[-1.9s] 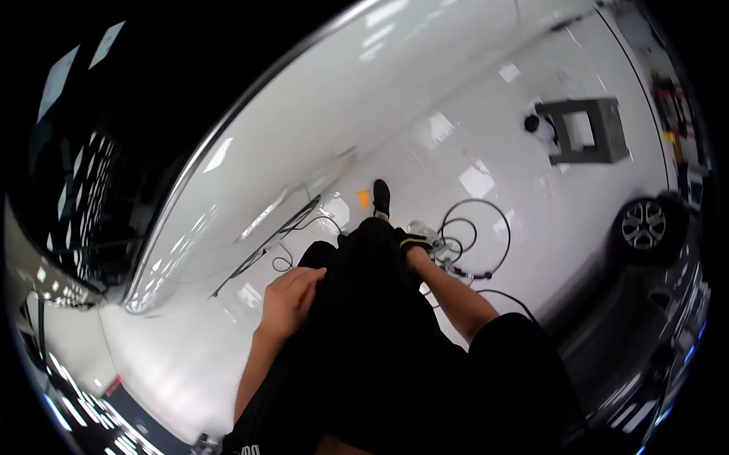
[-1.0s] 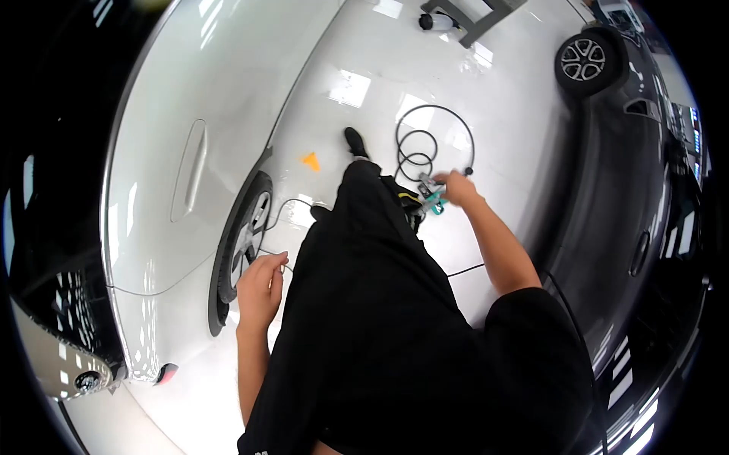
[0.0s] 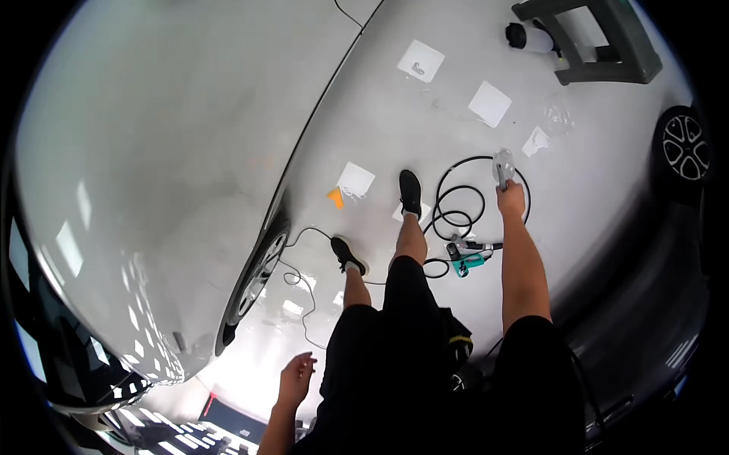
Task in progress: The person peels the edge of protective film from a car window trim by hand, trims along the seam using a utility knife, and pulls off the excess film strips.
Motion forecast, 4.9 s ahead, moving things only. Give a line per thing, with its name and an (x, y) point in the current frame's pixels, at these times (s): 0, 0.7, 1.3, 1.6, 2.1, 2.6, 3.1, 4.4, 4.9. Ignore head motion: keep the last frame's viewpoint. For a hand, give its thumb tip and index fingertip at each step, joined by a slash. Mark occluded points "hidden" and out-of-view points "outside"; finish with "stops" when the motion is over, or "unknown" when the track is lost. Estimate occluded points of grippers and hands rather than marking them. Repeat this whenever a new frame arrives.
clear spray bottle: (502, 168) (435, 150) (435, 150) hidden hidden hidden hidden hidden hidden
slim metal utility knife: hidden hidden (439, 269) (289, 336) (237, 376) (226, 362) (224, 370) (136, 306) (92, 267)
left hand: (311, 363)/(311, 356) (336, 374)/(338, 368) (346, 398)/(347, 393) (319, 412)/(321, 407) (344, 405)/(346, 402) (322, 402)/(324, 400) (247, 403)/(246, 402) (137, 323)/(138, 322) (127, 301)/(129, 301)
right hand: (498, 189)/(505, 183) (451, 175)/(453, 163) (452, 285)/(463, 284) (295, 341)/(298, 337) (238, 379)/(238, 374) (227, 365)/(227, 361) (225, 372)/(226, 370) (136, 308)/(138, 307) (92, 269)/(93, 267)

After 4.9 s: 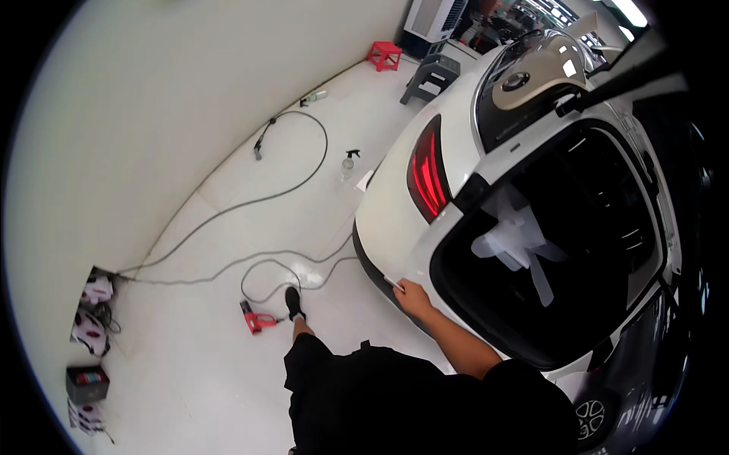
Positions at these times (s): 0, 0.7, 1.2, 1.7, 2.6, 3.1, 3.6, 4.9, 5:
slim metal utility knife: (394, 284) (456, 105) (462, 87) (474, 90) (473, 88) (490, 58) (542, 35) (539, 33) (531, 35)
left hand: (298, 437)/(298, 437) (271, 136)/(272, 135) (306, 103)/(304, 105) (349, 46)/(349, 47) (436, 64)/(435, 66) (444, 61)/(444, 64) (433, 63)/(433, 67) (443, 69)/(442, 71) (442, 70)/(441, 72)
right hand: (393, 289)/(397, 288) (455, 107)/(457, 108) (460, 84)/(458, 88) (471, 87)/(463, 89) (473, 88)/(470, 89) (493, 60)/(495, 65) (545, 39)/(547, 39) (544, 44)/(546, 43) (537, 44)/(537, 43)

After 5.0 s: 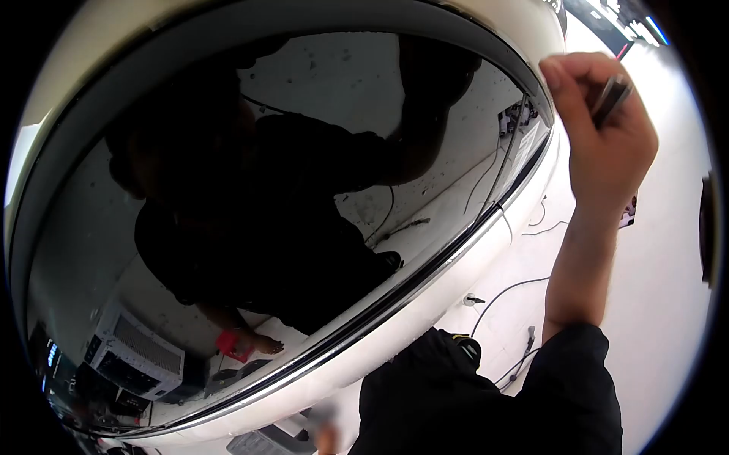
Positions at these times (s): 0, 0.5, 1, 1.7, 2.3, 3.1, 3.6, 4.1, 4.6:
slim metal utility knife: (608, 100) (579, 319) (612, 321) (682, 252) (667, 249) (601, 32) outside outside outside
left hand: (333, 429)/(333, 425) (335, 416)/(335, 413) (400, 376)/(397, 371) (529, 252)/(524, 252) (575, 154)/(570, 154) (529, 114)/(528, 119) (482, 34)/(478, 35) (487, 63)/(487, 65) outside
right hand: (548, 71)/(554, 66) (582, 285)/(588, 289) (607, 332)/(604, 326) (682, 260)/(681, 252) (666, 247)/(666, 245) (602, 36)/(601, 34) outside outside outside

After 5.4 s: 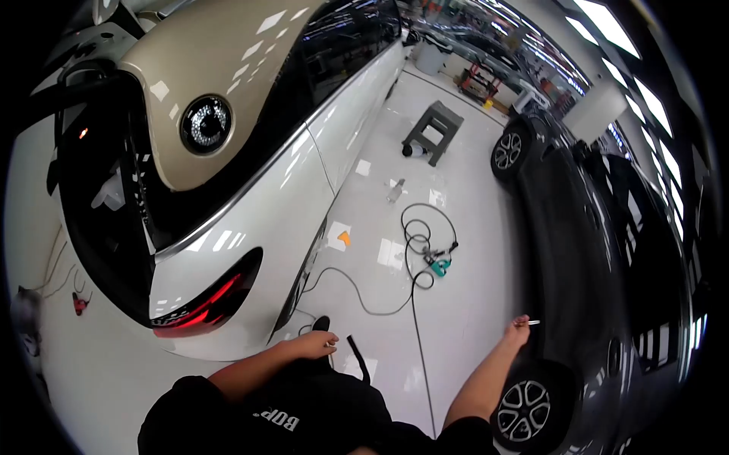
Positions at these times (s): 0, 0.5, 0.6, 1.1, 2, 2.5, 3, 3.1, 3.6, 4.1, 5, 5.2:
slim metal utility knife: (529, 323) (489, 225) (474, 196) (358, 43) (253, 95) (250, 97) (252, 97) (250, 97) (250, 94) (253, 87) (267, 73) (270, 69)
left hand: (333, 349)/(335, 341) (308, 170)/(307, 166) (298, 164)/(296, 162) (273, 131)/(262, 135) (263, 128)/(253, 126) (258, 129)/(250, 121) (256, 138)/(248, 126) (255, 138)/(248, 124) (254, 137)/(245, 123) (255, 141)/(244, 126) (261, 133)/(251, 123) (262, 130)/(250, 123)
right hand: (524, 322)/(523, 321) (513, 221)/(511, 223) (478, 195)/(477, 197) (367, 53)/(361, 47) (271, 87)/(262, 90) (264, 86)/(257, 94) (266, 88)/(257, 96) (265, 89)/(256, 96) (266, 87)/(258, 92) (270, 79)/(260, 86) (283, 69)/(274, 71) (285, 66)/(276, 67)

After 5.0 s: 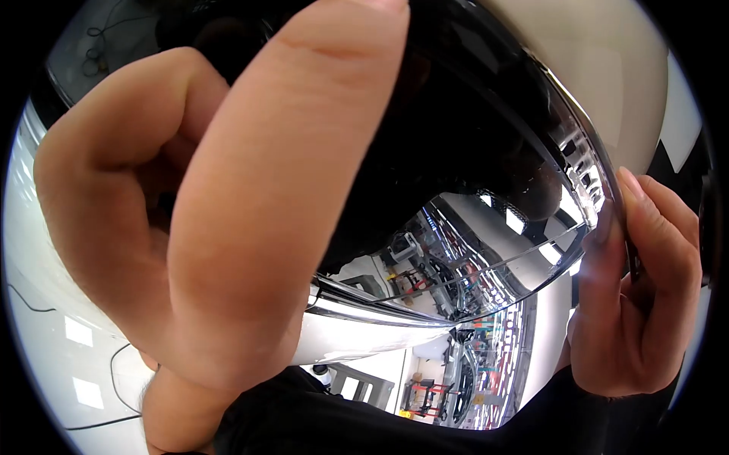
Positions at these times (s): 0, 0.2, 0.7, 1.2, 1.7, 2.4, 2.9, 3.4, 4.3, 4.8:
slim metal utility knife: (597, 148) (602, 162) (611, 195) (618, 204) (612, 269) (620, 275) stops
strip of clear protective film: (490, 28) (490, 28) (490, 28) (490, 28) (586, 214) (591, 204) (586, 208) (589, 212) (599, 221) (603, 221)
left hand: (206, 138)/(277, 35) (228, 140)/(284, 37) (235, 145)/(260, 39) (367, 184)/(393, 67) (489, 267)/(529, 205) (488, 263)/(533, 211) (507, 268)/(547, 229) (517, 261)/(558, 232) (539, 265)/(579, 246) (553, 278)/(601, 268)
right hand: (615, 229)/(631, 181) (614, 236)/(631, 192) (616, 247)/(632, 217) (620, 260)/(636, 234) (614, 315)/(622, 305) (620, 311)/(627, 302) (617, 308)/(624, 300) stops

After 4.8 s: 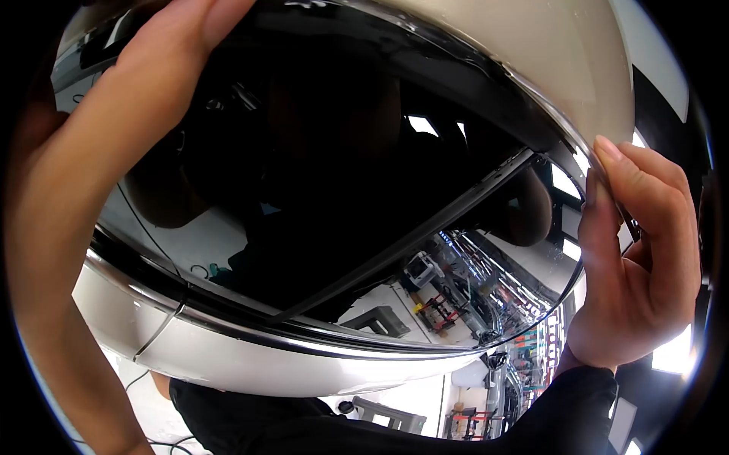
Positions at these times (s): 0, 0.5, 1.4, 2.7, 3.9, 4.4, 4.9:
slim metal utility knife: (569, 134) (593, 152) (615, 175) (630, 202) (625, 254) (631, 276) (650, 217)
strip of clear protective film: (370, 11) (414, 17) (449, 11) (504, 46) (642, 195) (647, 219) (648, 194)
left hand: (211, 71)/(235, 17) (159, 36)/outside outside outside (510, 328)/(612, 251) (648, 224)/(670, 211) (656, 196)/(664, 188)
right hand: (601, 187)/(600, 160) (614, 198)/(617, 173) (628, 212)/(634, 195) (635, 229)/(639, 214) (625, 265)/(635, 249) (632, 283)/(644, 273) (660, 240)/(667, 226)

